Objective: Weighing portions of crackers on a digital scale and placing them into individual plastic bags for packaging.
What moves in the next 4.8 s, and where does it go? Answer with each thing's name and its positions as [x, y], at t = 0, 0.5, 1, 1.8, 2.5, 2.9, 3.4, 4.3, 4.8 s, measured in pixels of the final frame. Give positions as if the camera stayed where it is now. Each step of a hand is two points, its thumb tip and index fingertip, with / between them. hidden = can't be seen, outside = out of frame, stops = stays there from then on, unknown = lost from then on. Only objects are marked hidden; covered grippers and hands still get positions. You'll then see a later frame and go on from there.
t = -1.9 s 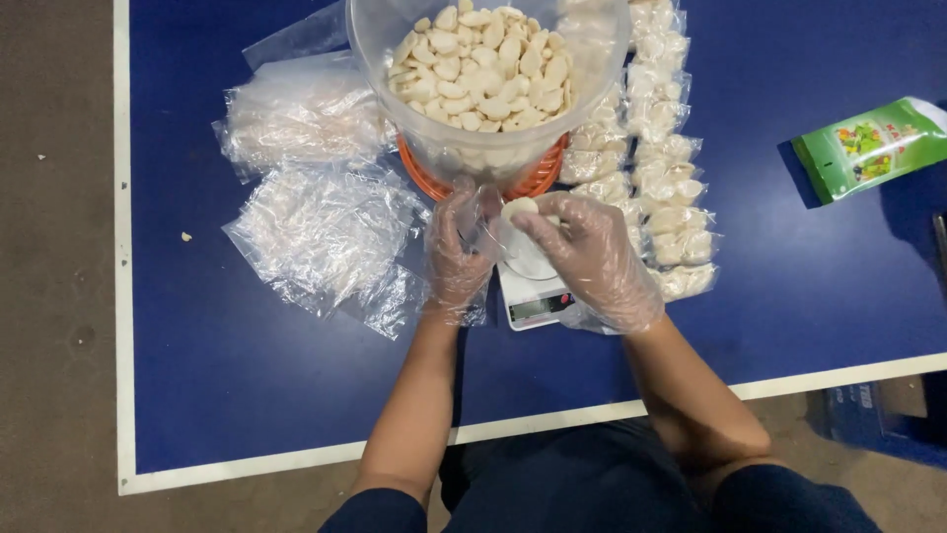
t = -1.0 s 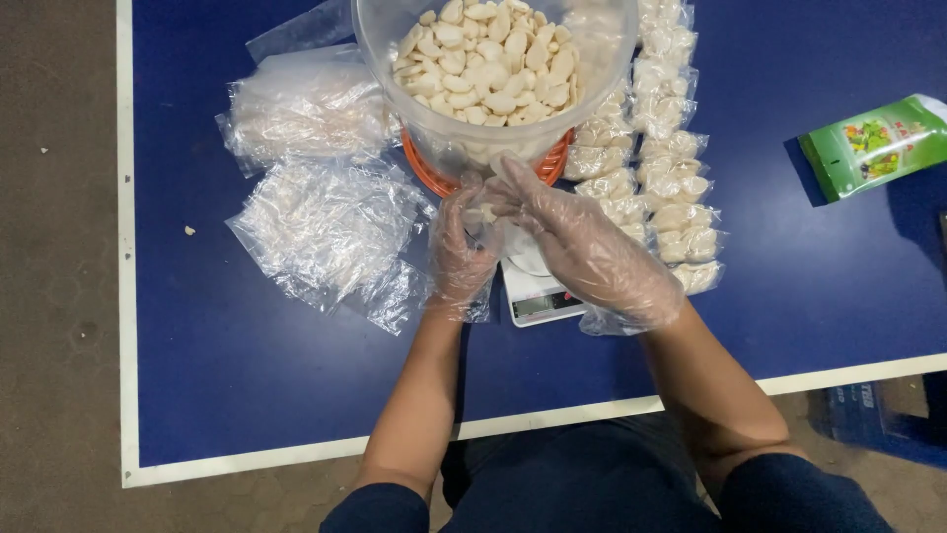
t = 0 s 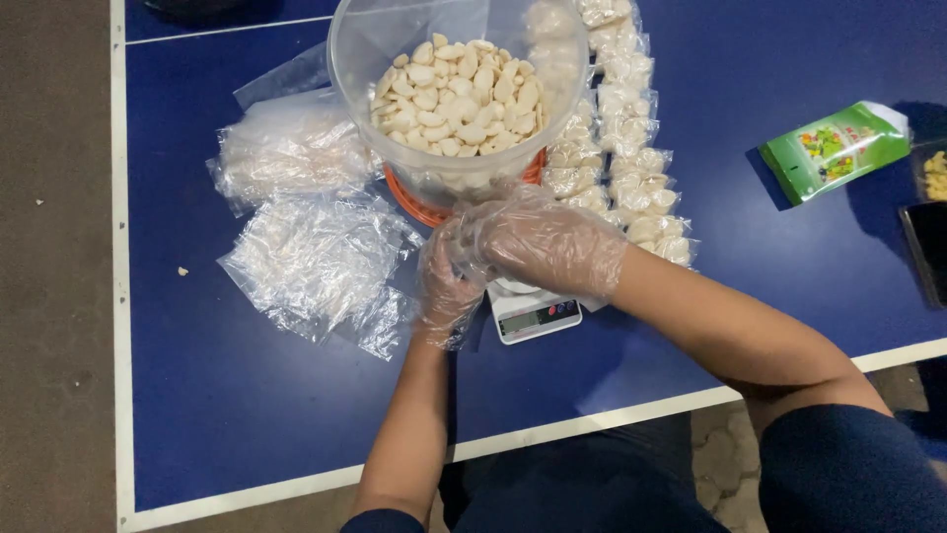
white oval cracker: hidden hidden hidden hidden hidden hidden [430, 11] [458, 240] [462, 235]
left hand: [486, 252]/[456, 224] [496, 259]/[474, 232] [486, 254]/[460, 220] [473, 244]/[451, 217] [471, 244]/[449, 216] [469, 245]/[453, 223] [474, 248]/[451, 223] [469, 244]/[450, 226] [473, 245]/[443, 223]
right hand: [498, 239]/[500, 241] [476, 235]/[489, 243] [455, 125]/[449, 106] [444, 127]/[447, 97] [451, 92]/[425, 62] [444, 90]/[442, 87] [437, 24]/[432, 19] [469, 223]/[448, 201] [461, 105]/[455, 68]

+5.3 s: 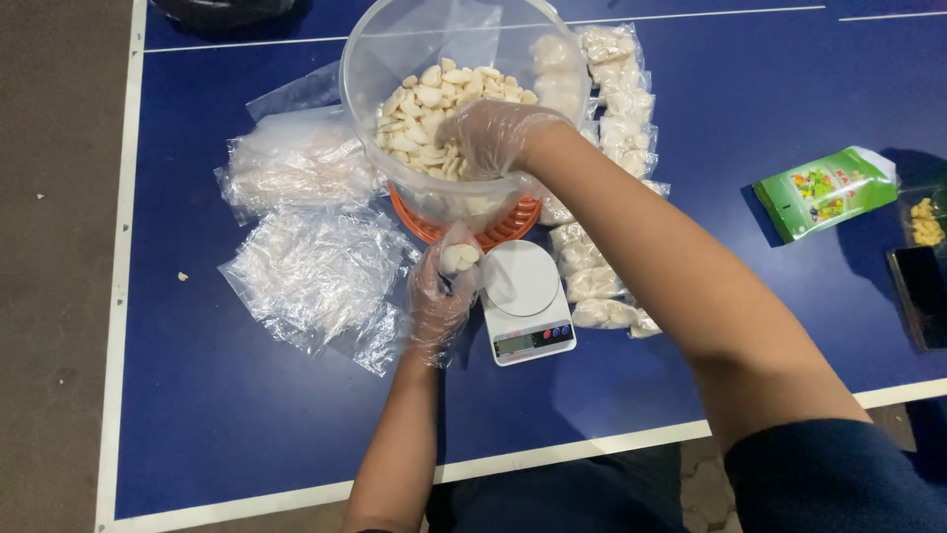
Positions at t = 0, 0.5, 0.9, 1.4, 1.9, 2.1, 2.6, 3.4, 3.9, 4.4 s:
small bunch of white crackers: hidden hidden hidden hidden [520, 237] [504, 259] [475, 255] [466, 255] [449, 263] [444, 251]
right hand: [474, 166]/[444, 147] [486, 119]/[467, 121] [454, 113]/[477, 126] [479, 104]/[491, 120] [470, 206]/[479, 207] [465, 247]/[465, 232] [458, 272]/[453, 219] [492, 257]/[458, 227] [459, 257]/[461, 249] [440, 279]/[451, 271]

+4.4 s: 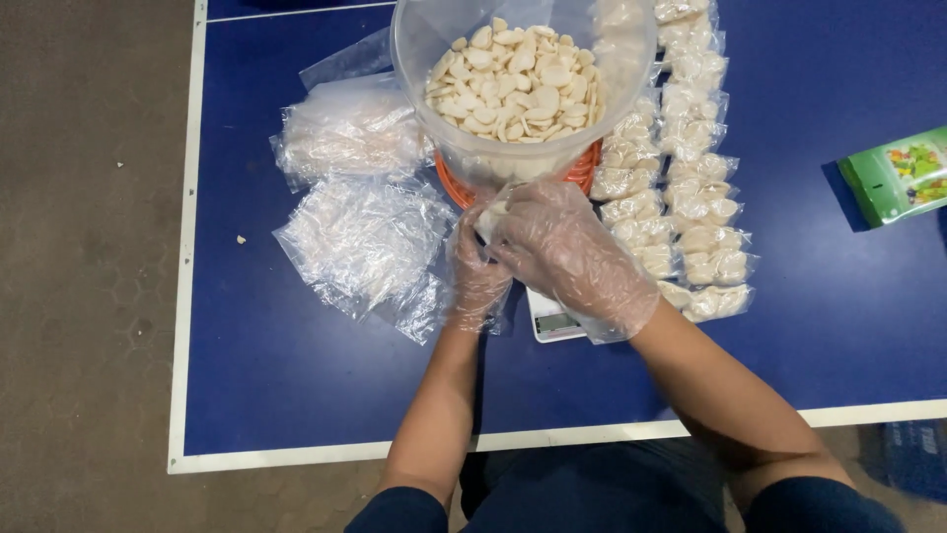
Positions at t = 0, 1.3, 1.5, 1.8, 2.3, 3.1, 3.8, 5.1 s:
clear plastic bag: [493, 222] [476, 233] [477, 232] [485, 228] [493, 226] stops
small bunch of white crackers: hidden hidden hidden hidden hidden hidden [506, 3] [516, 179]
left hand: [513, 240]/[482, 208] [492, 251]/[463, 216] [499, 246]/[462, 216] [506, 239]/[465, 211] [499, 233]/[472, 212] [491, 232]/[474, 212] [493, 231]/[469, 210] [504, 231]/[473, 217]
right hand: [487, 248]/[498, 240] [468, 264]/[467, 167] [481, 243]/[474, 154] [493, 173]/[476, 125] [490, 116]/[504, 84] [529, 105]/[525, 105] [507, 14]/[507, 12] [521, 220]/[471, 172]

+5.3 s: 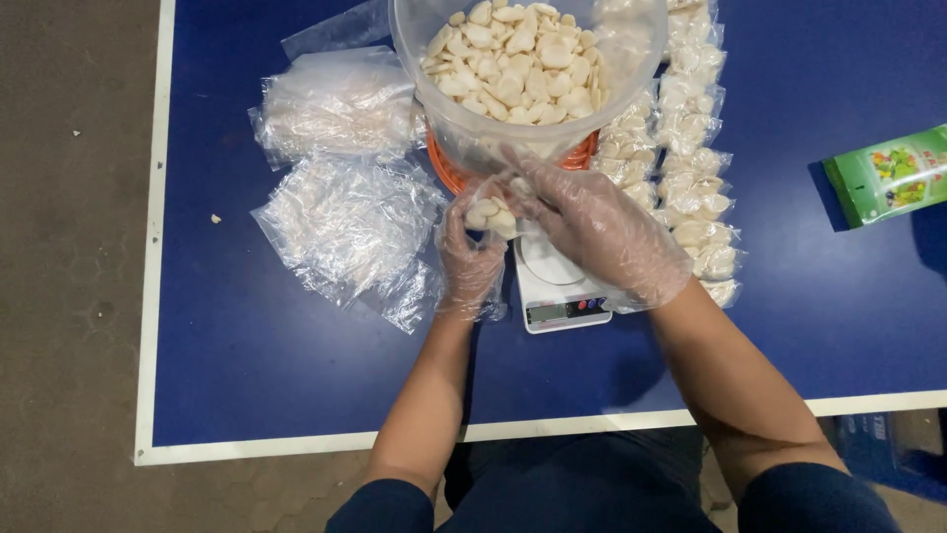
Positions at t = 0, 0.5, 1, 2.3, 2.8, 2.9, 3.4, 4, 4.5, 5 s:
small bunch of white crackers: [519, 188] [498, 210] hidden hidden hidden hidden hidden hidden hidden hidden
white oval cracker: hidden hidden hidden hidden [510, 50] [516, 8] [508, 108] [499, 216] stops
right hand: [525, 208]/[498, 163] [518, 197]/[516, 189] [552, 25]/[546, 38] [537, 88]/[517, 90] [512, 66]/[518, 74] [518, 30]/[522, 42] [547, 13]/outside [580, 59]/[579, 51] [544, 115]/[532, 111] [536, 94]/[512, 39]

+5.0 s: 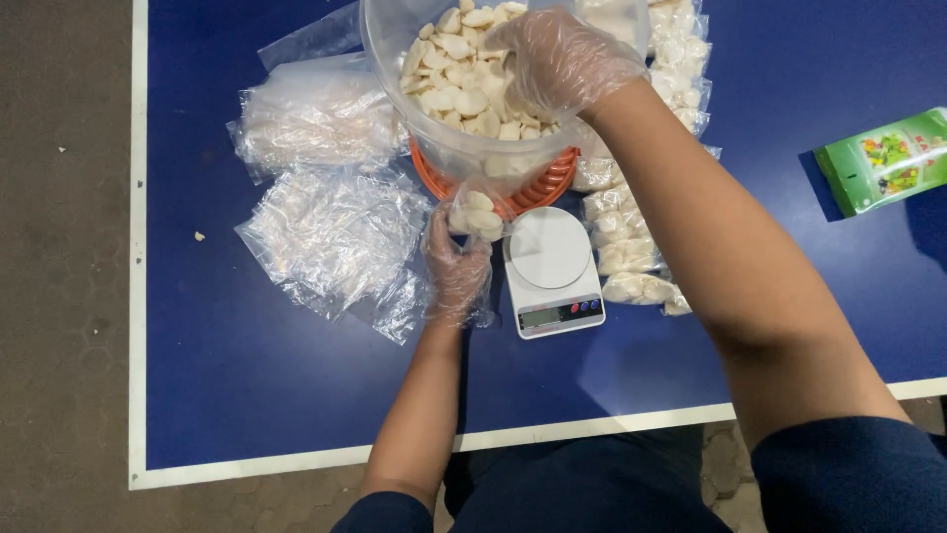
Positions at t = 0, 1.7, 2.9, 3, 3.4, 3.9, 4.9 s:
clear plastic bag: [476, 215] [477, 215] [490, 237] [489, 235] [608, 190] [800, 294] [754, 358]
left hand: [484, 221]/[459, 198] [483, 223]/[459, 198] [504, 237]/[482, 216] [505, 241]/[482, 218] [499, 275]/[493, 208] [537, 291]/[531, 242] [726, 373]/[714, 289]
right hand: [516, 96]/[489, 40] [517, 7]/[504, 9] [517, 229]/[498, 211] [508, 279]/[495, 235] [621, 219]/[626, 213] [830, 241]/[831, 245] [831, 369]/[811, 333]

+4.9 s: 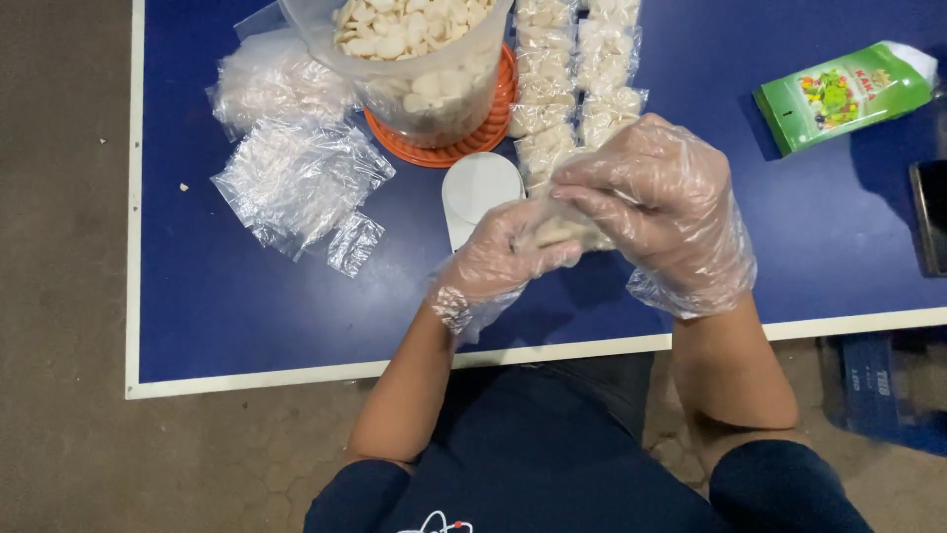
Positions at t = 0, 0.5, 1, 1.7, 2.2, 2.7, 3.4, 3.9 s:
clear plastic bag: [565, 222] [535, 223] [515, 215] [431, 175] [446, 196] [480, 196] [497, 231] [485, 246]
left hand: [578, 258]/[571, 185] [513, 230]/[526, 191] [475, 253]/[494, 171] [462, 164]/[341, 84] [369, 204]/[393, 109] [422, 200]/[462, 128] [506, 222]/[503, 194] [494, 247]/[491, 225]
right hand: [554, 187]/[551, 165] [503, 242]/[523, 182] [520, 225]/[529, 198] [459, 281]/[422, 278] [426, 313]/[404, 315] [474, 237]/[505, 149] [498, 216]/[497, 191] [486, 254]/[474, 227]

